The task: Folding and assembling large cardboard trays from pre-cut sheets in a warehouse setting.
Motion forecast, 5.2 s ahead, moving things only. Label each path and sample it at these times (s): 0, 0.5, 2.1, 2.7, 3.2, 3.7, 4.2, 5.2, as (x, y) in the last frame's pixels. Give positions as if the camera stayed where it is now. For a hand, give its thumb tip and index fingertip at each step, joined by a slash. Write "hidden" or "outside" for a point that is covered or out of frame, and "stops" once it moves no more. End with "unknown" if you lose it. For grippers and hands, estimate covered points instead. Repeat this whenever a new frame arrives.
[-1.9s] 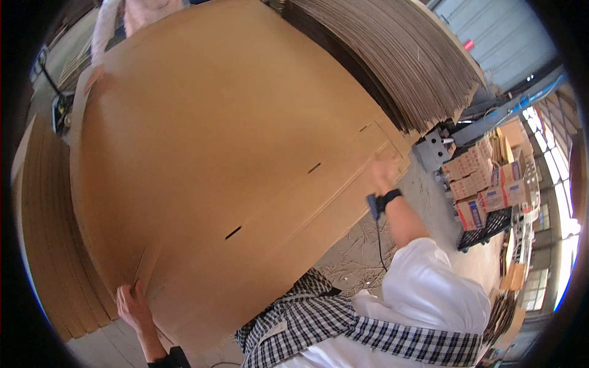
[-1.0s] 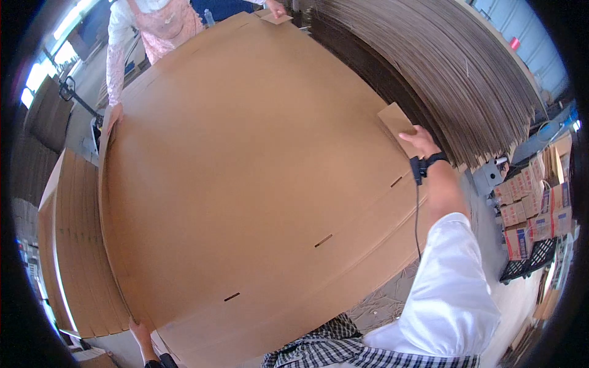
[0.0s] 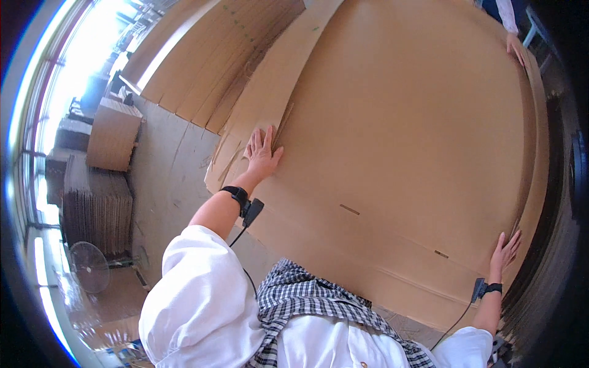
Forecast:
large brown cardboard tray: (405, 138) (376, 129) (511, 160) (546, 154) (515, 145) (494, 137) (467, 133) (328, 70)
left hand: (276, 149)/(265, 128) (264, 137)/(268, 126) (316, 202)/(331, 177) (522, 233)/(503, 233) (449, 254)/(450, 243) (440, 260)/(452, 241) (446, 253)/(451, 230) (209, 129)/(199, 83)
right hand: (504, 234)/(520, 229) (290, 257)/(286, 226) (492, 284)/(515, 262) (477, 270)/(504, 239) (485, 280)/(489, 270) (512, 296)/(510, 276) (516, 294)/(516, 271) (335, 198)/(329, 183)

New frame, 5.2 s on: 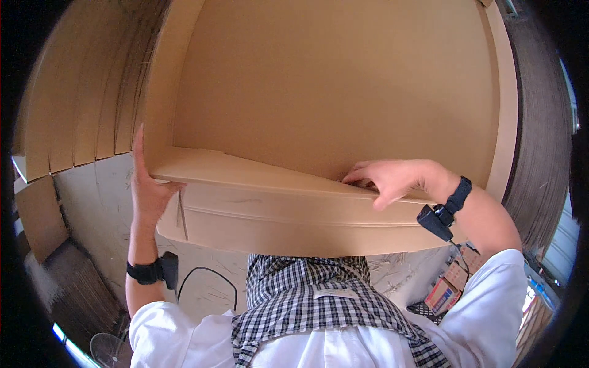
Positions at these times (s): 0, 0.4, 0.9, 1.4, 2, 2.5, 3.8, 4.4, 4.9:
large brown cardboard tray: (336, 78) (325, 63) (313, 64) (323, 66) (352, 35) (346, 40) hidden hidden hidden
left hand: (188, 180)/(144, 126) (210, 178)/(163, 120) (208, 181)/(160, 124) (212, 178)/(169, 125) (137, 165)/(137, 154) (136, 154)/(144, 149) unknown
right hand: (374, 206)/(351, 188) (258, 191)/(255, 162) (295, 207)/(286, 166) (264, 196)/(263, 165) (422, 187)/(428, 169) unknown

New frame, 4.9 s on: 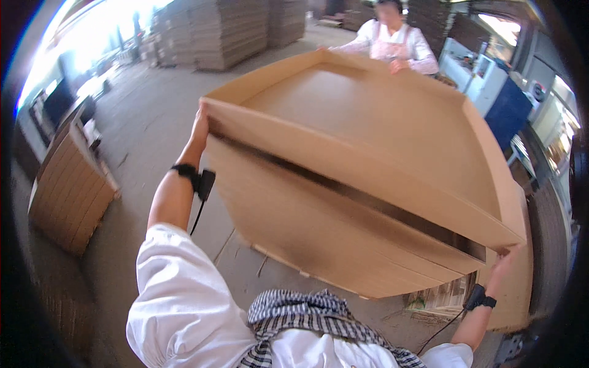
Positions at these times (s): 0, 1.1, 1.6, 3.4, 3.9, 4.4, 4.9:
large brown cardboard tray: (364, 124) (330, 134) (384, 150) (480, 197) stops
large pre-cut cardboard sheet: (511, 285) (511, 285) (511, 285) (511, 285) (511, 285) (511, 285) (524, 261)
left hand: (194, 103)/(204, 107) (189, 118)/(197, 129) (200, 113)/(193, 105) (479, 320)/(483, 312) (486, 311)/(484, 308) (425, 287)/(422, 287) (465, 295)/(458, 295)
right hand: (511, 244)/(516, 239) (511, 247)/(509, 244) (496, 255)/(497, 258) outside (475, 363)/(473, 362) (505, 312)/(503, 310) (498, 309)/(503, 298)

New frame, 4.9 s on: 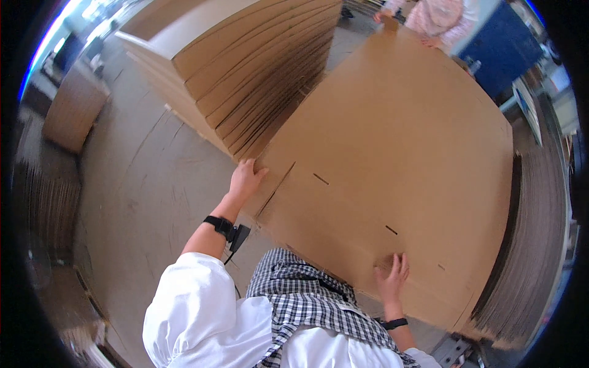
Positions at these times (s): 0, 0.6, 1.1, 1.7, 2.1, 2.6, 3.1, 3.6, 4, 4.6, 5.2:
large pre-cut cardboard sheet: (391, 156) (378, 146) (399, 142) (415, 163) (408, 154) (405, 145) (404, 145) (400, 153) (402, 157) (401, 162) (406, 156)
left hand: (265, 171)/(257, 165) (270, 165)/(263, 160) (314, 102)/(321, 109) (351, 138)/(349, 117) (346, 140)/(346, 118) (344, 144)/(345, 121) (346, 143)/(346, 120) (349, 146)/(349, 124) (354, 149)/(354, 126) (353, 149)/(352, 126) unknown
right hand: (379, 269)/(397, 256) (280, 166)/(277, 147) (285, 143)/(294, 143) (375, 84)/(380, 90) (383, 74)/(382, 79) (381, 73)/(383, 81) (368, 91)/(374, 103) (370, 102)/(375, 110) (377, 101)/(378, 112) (370, 105)/(376, 114) (369, 96)/(370, 106)

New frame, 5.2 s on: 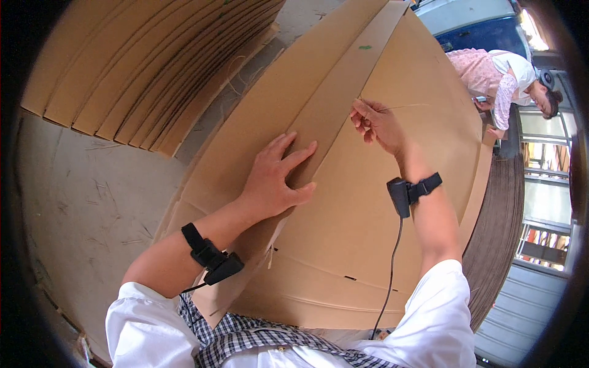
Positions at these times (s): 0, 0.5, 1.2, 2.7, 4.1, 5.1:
large pre-cut cardboard sheet: (378, 177) (385, 172) (351, 235) (300, 271) (294, 269) (288, 262)
right hand: (358, 101)/(355, 117) (352, 122)/(342, 133) (274, 168)/(287, 193) (256, 257)/(270, 270) (254, 262)/(266, 261) (303, 143)/(300, 165)

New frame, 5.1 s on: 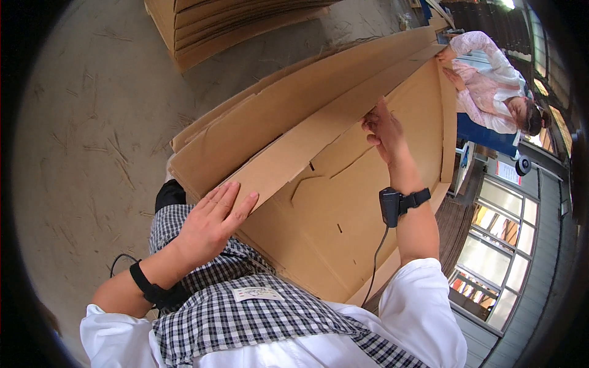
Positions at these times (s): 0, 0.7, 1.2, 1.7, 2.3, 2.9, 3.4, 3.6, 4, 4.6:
large pre-cut cardboard sheet: (359, 175) (354, 178) (366, 163) (377, 178) (368, 168) (371, 172) (382, 183) (381, 190) (369, 197) (342, 240)
left hand: (219, 220)/(253, 194) (213, 211)/(246, 186) (213, 199)/(241, 177) (246, 206)/(286, 185) (248, 215)/(281, 191) (255, 218)/(283, 193) (228, 227)/(259, 204) (233, 228)/(261, 211) (297, 193)/(303, 200) (268, 225)/(273, 231)
right hand: (378, 100)/(368, 113) (395, 125)/(392, 131) (231, 250)/(222, 223) (326, 160)/(321, 172) (327, 165)/(325, 175) (330, 166)/(328, 174) (304, 177)/(299, 183) (282, 188)/(284, 185) (275, 211)/(266, 215) (258, 243)/(250, 238)

